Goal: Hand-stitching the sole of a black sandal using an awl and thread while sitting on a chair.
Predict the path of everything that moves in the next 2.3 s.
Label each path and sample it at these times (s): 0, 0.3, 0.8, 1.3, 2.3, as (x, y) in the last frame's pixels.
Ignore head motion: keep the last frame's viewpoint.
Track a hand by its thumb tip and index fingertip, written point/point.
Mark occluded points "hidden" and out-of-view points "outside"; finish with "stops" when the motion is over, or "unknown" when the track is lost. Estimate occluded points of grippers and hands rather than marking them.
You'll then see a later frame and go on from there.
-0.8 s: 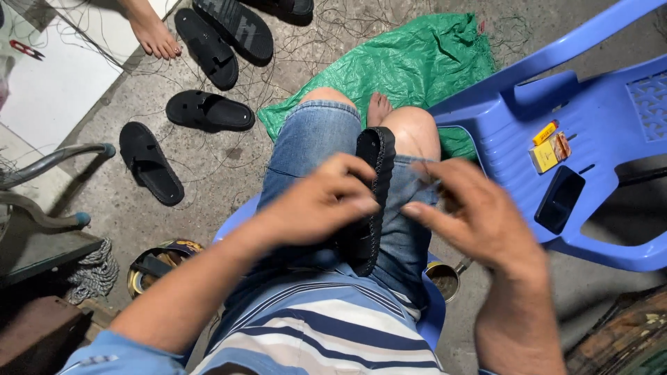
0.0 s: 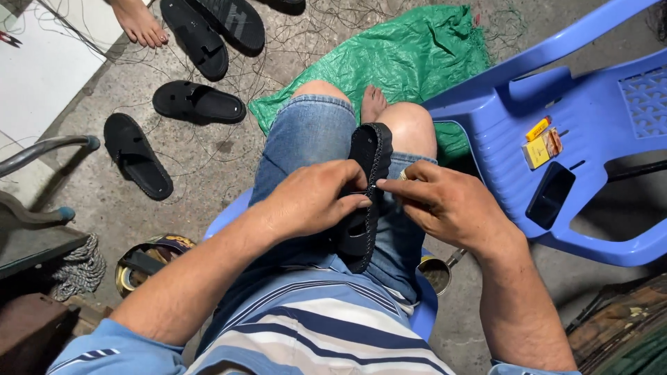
left hand: (366, 203)/(362, 187) (370, 197)/(372, 194) (364, 196)/(367, 192) (366, 189)/(377, 177) (348, 188)/(348, 165)
right hand: (405, 206)/(379, 183) (403, 207)/(381, 182) (397, 210)/(381, 189) (393, 199)/(379, 182) (385, 199)/(374, 183)

